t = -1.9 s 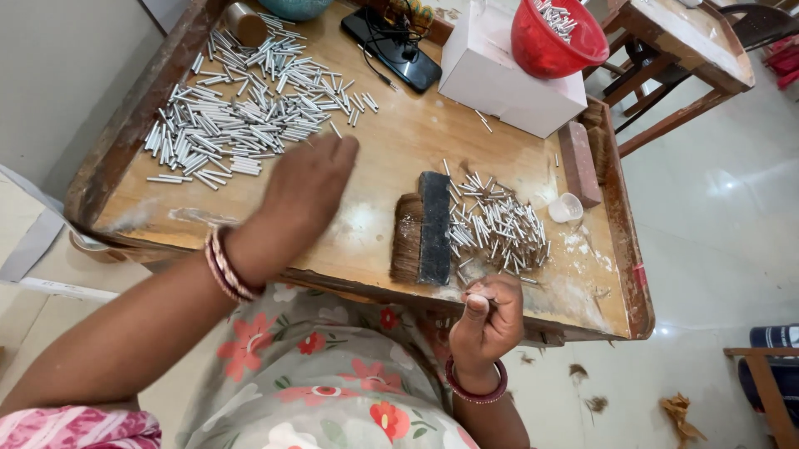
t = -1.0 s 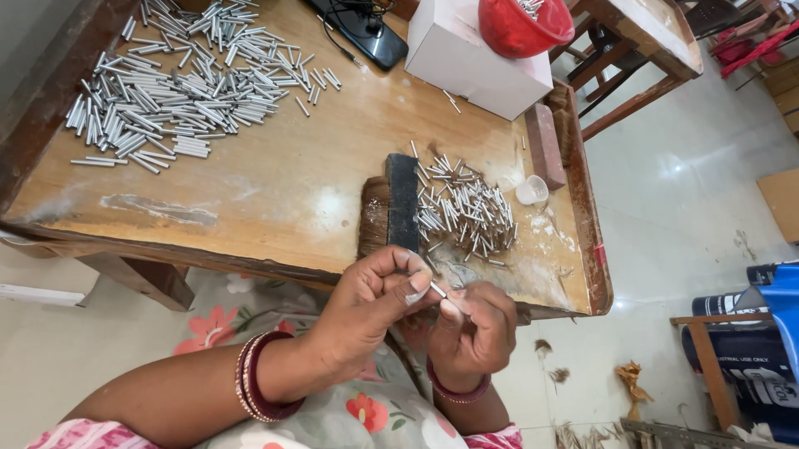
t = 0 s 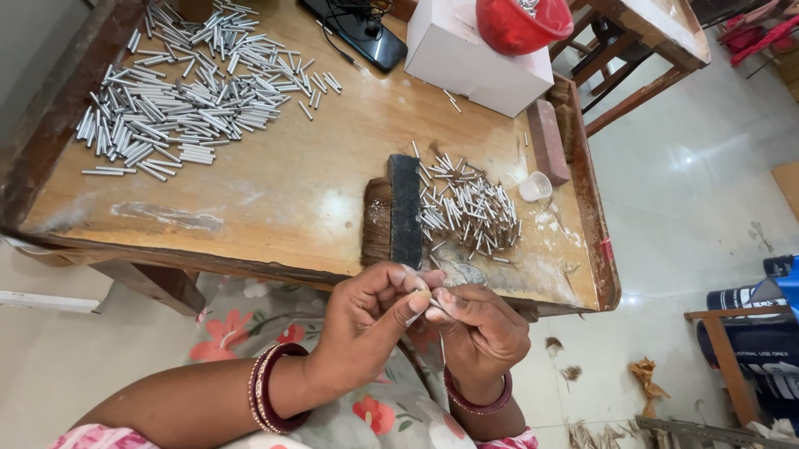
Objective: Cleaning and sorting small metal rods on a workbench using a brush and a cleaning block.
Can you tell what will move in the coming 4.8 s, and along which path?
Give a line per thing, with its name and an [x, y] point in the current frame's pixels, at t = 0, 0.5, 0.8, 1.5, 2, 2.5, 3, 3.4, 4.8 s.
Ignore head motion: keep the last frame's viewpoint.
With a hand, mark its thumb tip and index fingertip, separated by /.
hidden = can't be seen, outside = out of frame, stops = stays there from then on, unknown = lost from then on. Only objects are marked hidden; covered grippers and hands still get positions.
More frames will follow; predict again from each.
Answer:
tuft of brown bristles: hidden hidden hidden hidden hidden [400, 288] [394, 276] [404, 285] [443, 286]
left hand: [421, 295]/[423, 299] [413, 297]/[417, 300] [408, 287]/[412, 290] [362, 244]/[342, 187] [365, 281]/[364, 260] [383, 288]/[376, 265] [386, 282]/[379, 286] [400, 294]/[391, 302] [416, 268]/[419, 269]
right hand: [433, 306]/[449, 298] [428, 309]/[442, 305] [431, 288]/[437, 292] [390, 280]/[398, 271] [379, 271]/[384, 263] [415, 292]/[424, 283] [434, 292]/[431, 290] [401, 310]/[409, 284] [454, 297]/[451, 288]

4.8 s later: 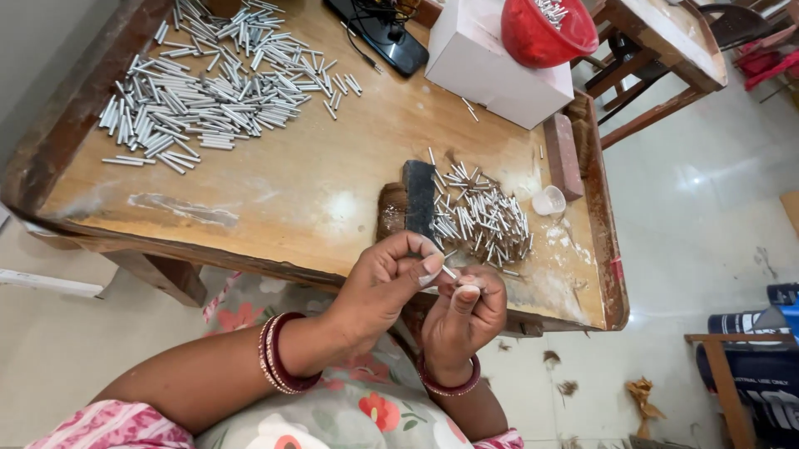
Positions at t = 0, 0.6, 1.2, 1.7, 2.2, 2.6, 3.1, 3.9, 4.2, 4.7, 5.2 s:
small silver metal tube: [449, 272] [447, 283] [450, 291] [448, 297] hidden hidden hidden hidden hidden hidden hidden
tuft of brown bristles: hidden hidden hidden hidden hidden hidden hidden [432, 280] [430, 285] [469, 291] [470, 289]
left hand: [436, 262]/[439, 264] [428, 271]/[434, 272] [434, 286]/[435, 284] [434, 292]/[440, 294] [391, 282]/[401, 201] [377, 255]/[366, 193] [372, 270]/[377, 236] [424, 281]/[409, 288] [423, 284]/[412, 290] [285, 172]/[279, 164] [212, 144]/[216, 134]
right hand: [472, 293]/[468, 285] [455, 291]/[471, 290] [445, 303]/[469, 288] [449, 295]/[458, 295] [421, 276]/[431, 257] [409, 272]/[421, 264] [392, 263]/[397, 261] [433, 283]/[439, 279] [426, 298]/[431, 280] [458, 287]/[460, 281] [458, 283]/[462, 277]

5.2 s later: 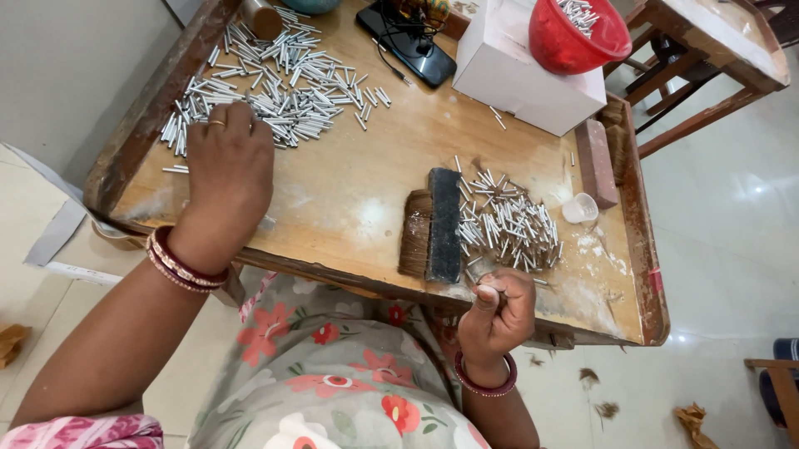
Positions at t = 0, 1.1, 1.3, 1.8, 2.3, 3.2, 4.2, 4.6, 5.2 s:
left hand: [256, 151]/[259, 142] [464, 279]/[469, 280] [462, 284]/[469, 282] [461, 291]/[465, 291] [462, 297]/[466, 299] [455, 286]/[439, 212] [412, 276]/[409, 267] [452, 290]/[436, 292] [429, 275]/[422, 283]
right hand: [486, 287]/[490, 282] [490, 306]/[505, 302] [469, 305]/[495, 289] [483, 301]/[497, 300] [476, 298]/[485, 301] [452, 276]/[463, 268] [437, 270]/[438, 267] [456, 295]/[468, 288] [461, 303]/[467, 278]

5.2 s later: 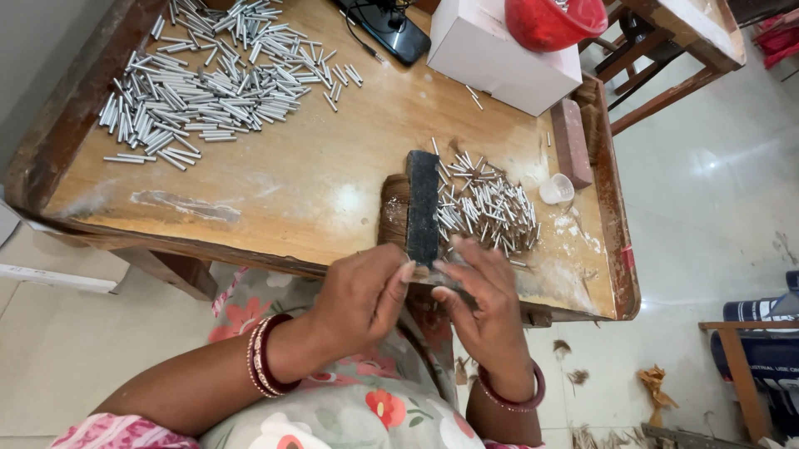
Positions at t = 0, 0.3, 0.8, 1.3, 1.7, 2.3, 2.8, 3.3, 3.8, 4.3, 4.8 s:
small silver metal tube: hidden hidden hidden hidden [453, 275] [454, 280] [458, 293] [449, 288] hidden hidden hidden
tuft of brown bristles: [422, 274] [420, 279] [479, 279] [465, 283] [467, 285] [461, 287] hidden hidden hidden hidden hidden
left hand: [402, 264]/[396, 274] [414, 283]/[401, 288] [215, 131]/[217, 129] [378, 231]/[390, 225] [436, 263]/[438, 265] [438, 278]/[440, 277] [436, 285]/[439, 285] [434, 287]/[437, 287] [416, 266]/[407, 191] [357, 226]/[344, 187] [386, 266]/[379, 254]
right hand: [436, 290]/[441, 265] [415, 291]/[425, 282] [466, 275]/[468, 269] [452, 282]/[454, 275] [474, 293]/[470, 282] [443, 294]/[464, 281] [456, 291]/[472, 288] [449, 286]/[459, 285] [425, 265]/[436, 254] [396, 261]/[401, 262] [400, 257]/[405, 254]

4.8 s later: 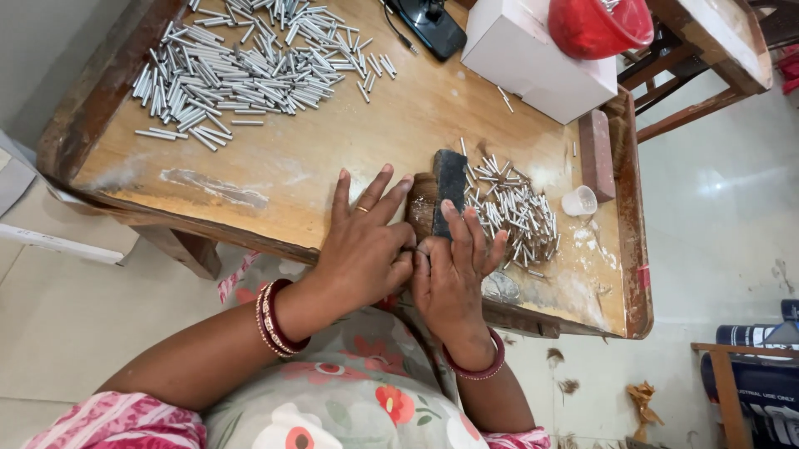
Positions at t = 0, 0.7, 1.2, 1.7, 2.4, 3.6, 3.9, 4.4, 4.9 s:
small silver metal tube: [247, 122] [247, 122] [247, 122] [247, 122] [463, 261] [493, 291] [490, 295] [500, 249] hidden
tuft of brown bristles: hidden [456, 283] [456, 276] [473, 291] [493, 290] [494, 300] hidden hidden hidden
left hand: [405, 260]/[399, 247] [452, 282]/[440, 282] [447, 281]/[435, 287] [400, 227]/[386, 226] [453, 263]/[460, 257] [465, 281]/[467, 281] [466, 286]/[467, 288] [446, 252]/[446, 228] [445, 253]/[436, 189]
right hand: [420, 253]/[425, 249] [461, 283]/[455, 276] [452, 304]/[457, 269] [462, 287]/[465, 280] [485, 294]/[482, 284] [491, 293]/[505, 294] [481, 293]/[493, 292] [500, 253]/[509, 247] [445, 261]/[456, 253]

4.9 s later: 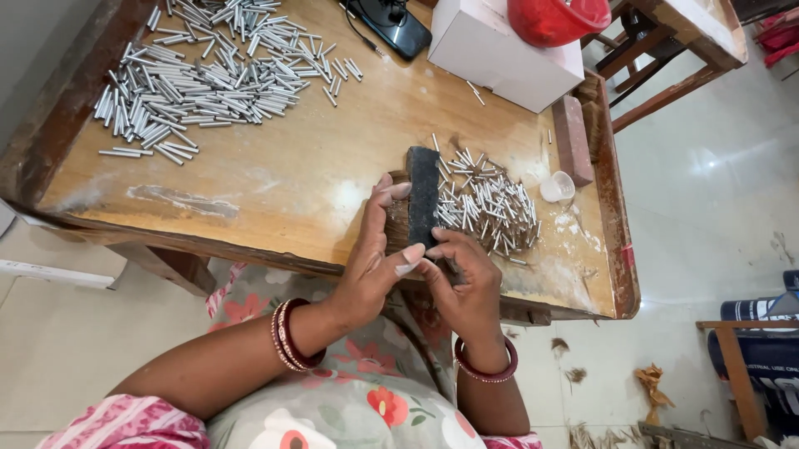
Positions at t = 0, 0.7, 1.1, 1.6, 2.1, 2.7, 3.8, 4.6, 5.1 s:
tuft of brown bristles: hidden hidden [439, 261] [437, 278] [461, 283] [467, 283] [467, 288] hidden hidden
left hand: [417, 252]/[404, 187] [385, 259]/[382, 239] [390, 265]/[389, 235] [430, 277]/[419, 280] [300, 188]/[305, 176] [346, 218]/[378, 198] [436, 271]/[442, 269] [441, 284]/[447, 286] [388, 256]/[399, 194]
right hand: [423, 260]/[434, 251] [399, 250]/[403, 244] [446, 265]/[451, 256] [432, 295]/[440, 269] [449, 278]/[452, 271] [452, 277]/[453, 272] [453, 298]/[481, 279] [457, 287]/[466, 287] [433, 250]/[437, 236]

